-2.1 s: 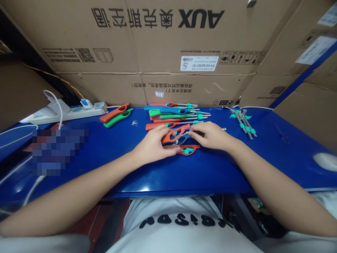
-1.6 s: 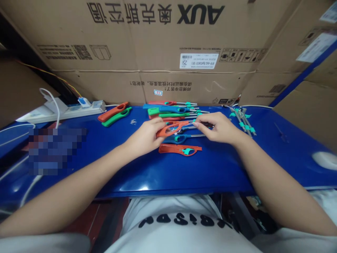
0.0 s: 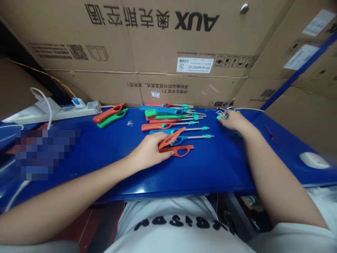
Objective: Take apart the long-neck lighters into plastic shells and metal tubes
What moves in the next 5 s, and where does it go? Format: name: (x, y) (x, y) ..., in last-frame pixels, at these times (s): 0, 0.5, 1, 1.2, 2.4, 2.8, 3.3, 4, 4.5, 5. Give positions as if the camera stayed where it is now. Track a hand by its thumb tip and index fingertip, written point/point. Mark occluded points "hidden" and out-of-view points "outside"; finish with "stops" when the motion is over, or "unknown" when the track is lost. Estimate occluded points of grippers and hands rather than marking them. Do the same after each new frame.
orange lighter shell: (171, 139) (178, 150) (166, 138) (130, 99) (108, 113) stops
blue lighter shell: (179, 141) (179, 141) (169, 143) (165, 144) (168, 144) (175, 143) (177, 143) (178, 142) (176, 136) (173, 137)
metal lighter tube: (200, 137) (200, 137) hidden hidden hidden hidden hidden hidden (197, 130) (193, 131)
left hand: (173, 152)/(171, 147) (172, 156)/(180, 145) (162, 144)/(166, 133) (130, 109)/(129, 103) (139, 110)/(137, 112) (171, 149)/(172, 142) (171, 147)/(171, 142) (172, 148)/(173, 139) (172, 144)/(172, 136) (176, 144)/(175, 135)
right hand: (216, 119)/(220, 117) (218, 123)/(220, 122) (180, 149)/(176, 137) (179, 150)/(177, 142) (179, 150)/(180, 140) (179, 150)/(180, 141) (181, 149)/(180, 139) (183, 149)/(183, 138) (190, 138)/(188, 134) (185, 136)/(187, 138)

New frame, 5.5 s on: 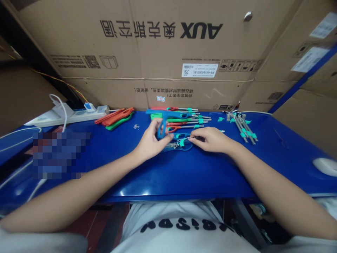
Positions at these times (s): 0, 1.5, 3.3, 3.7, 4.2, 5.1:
blue lighter shell: (162, 129) (163, 127) (170, 132) (175, 138) (175, 141) (176, 145)
metal lighter tube: (190, 138) (191, 125) (229, 118) (216, 118) (226, 118) hidden
left hand: (174, 136)/(169, 127) (178, 130)/(174, 136) (170, 140)/(173, 126) (171, 144)/(174, 135) (172, 148)/(175, 137) (173, 151)/(177, 141)
right hand: (190, 141)/(193, 144) (194, 126)/(197, 134) (224, 117)/(229, 115) (213, 119)/(210, 120) (219, 122)/(220, 120) (193, 133)/(189, 128)

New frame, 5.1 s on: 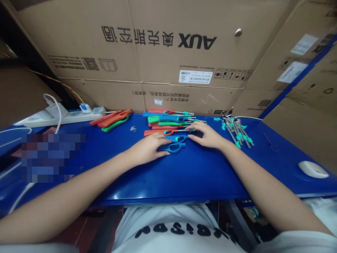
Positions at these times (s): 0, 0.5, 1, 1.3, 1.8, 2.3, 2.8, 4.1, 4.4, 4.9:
blue lighter shell: (173, 148) (119, 104) (115, 111) (112, 116) stops
blue lighter shell: (178, 138) (176, 142) (174, 146) (170, 148) (173, 143) (176, 144) (177, 141) (168, 139) (167, 135) (155, 118)
metal lighter tube: hidden hidden (215, 142) (208, 140) (210, 139) (212, 141) (195, 138) (186, 136) (186, 133) (201, 118)
left hand: (169, 154)/(173, 144) (124, 110)/(122, 104) unknown
right hand: (189, 136)/(186, 132) (192, 146)/(186, 141) (182, 154)/(181, 145) (178, 155)/(177, 145) (177, 150)/(182, 140) (180, 150)/(182, 142) (185, 145)/(187, 140) (183, 137)/(185, 141) (187, 134)/(192, 139) (201, 116)/(203, 125)

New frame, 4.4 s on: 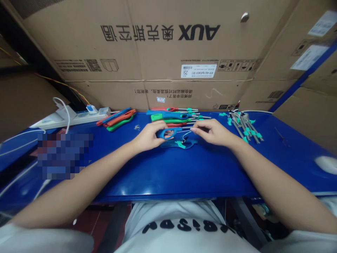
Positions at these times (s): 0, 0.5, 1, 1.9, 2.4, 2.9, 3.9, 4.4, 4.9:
blue lighter shell: (170, 133) (157, 115) (173, 128) (170, 134) (176, 138) (176, 143) (121, 109) (111, 113) (111, 113)
orange lighter shell: (162, 131) (162, 131) (162, 131) (162, 131) (162, 131) (162, 131) (172, 146) (177, 144) (178, 143)
metal lighter tube: (190, 130) (205, 114) (188, 138) (222, 121) (217, 121) hidden hidden hidden hidden
left hand: (172, 139)/(168, 137) (170, 126)/(166, 128) (183, 141)/(181, 142) (170, 145)/(175, 132) (170, 143)/(177, 132) (171, 148)/(177, 135) (124, 111)/(123, 105) (173, 149)/(173, 144) (174, 148)/(173, 145)
right hand: (191, 131)/(196, 136) (205, 111)/(207, 121) (181, 141)/(176, 134) (221, 124)/(225, 122) (224, 123)/(217, 122) (207, 123)/(202, 119) (183, 152)/(184, 146) (188, 147)/(185, 140) (189, 146)/(187, 140)

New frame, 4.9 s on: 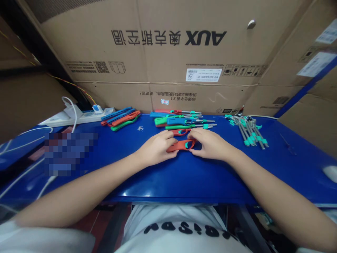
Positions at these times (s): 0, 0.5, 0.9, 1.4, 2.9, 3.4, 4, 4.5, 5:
orange lighter shell: (181, 145) (185, 146) (184, 142) (182, 137) (155, 123) (175, 132) (171, 143) (176, 143) (178, 149)
metal lighter tube: hidden hidden (204, 138) (199, 136) (213, 120) (192, 137) (218, 122) (237, 118) hidden
metal lighter tube: (202, 129) (202, 129) (202, 129) (202, 129) (202, 129) (202, 129) (202, 129) (202, 129) (198, 135)
left hand: (177, 151)/(176, 148) (178, 152)/(178, 146) (177, 145)/(178, 139) (181, 145)/(184, 135) (165, 128)/(160, 129) (188, 140)/(184, 144) (172, 157)/(174, 144) (175, 150)/(179, 144) (175, 155)/(181, 146)
right hand: (192, 149)/(190, 143) (195, 152)/(195, 145) (196, 144)/(197, 144) (191, 138)/(189, 142) (213, 120)/(222, 130) (186, 142)/(183, 142) (211, 124)/(212, 124) (231, 121)/(233, 118) (204, 139)/(200, 136)

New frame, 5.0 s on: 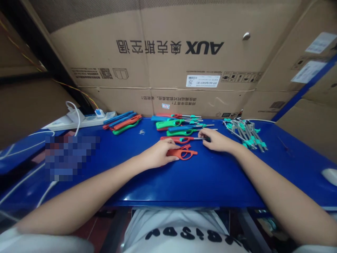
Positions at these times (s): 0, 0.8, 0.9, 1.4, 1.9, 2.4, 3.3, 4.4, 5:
orange lighter shell: (180, 153) (123, 111) (125, 112) (127, 115) (124, 117) stops
red lighter shell: (177, 140) (181, 153) (180, 155) (180, 155) (181, 152) (182, 147) (183, 146) (175, 145) (161, 127)
metal lighter tube: (199, 138) hidden hidden hidden hidden hidden (201, 139) (192, 141) (202, 125)
left hand: (176, 159)/(182, 150) (122, 119)/(121, 114) (125, 118)/(124, 114) (129, 117)/(122, 115) (171, 157)/(172, 150) (175, 150)/(177, 145) (182, 153)/(183, 142) (178, 147)/(173, 148) (174, 126)/(168, 132)
right hand: (205, 142)/(201, 140) (190, 160)/(190, 151) (190, 161)/(189, 152) (191, 160)/(190, 151) (188, 161)/(189, 151) (191, 152)/(193, 146) (193, 142)/(192, 144) (192, 143)/(194, 147) (201, 129)/(207, 137)

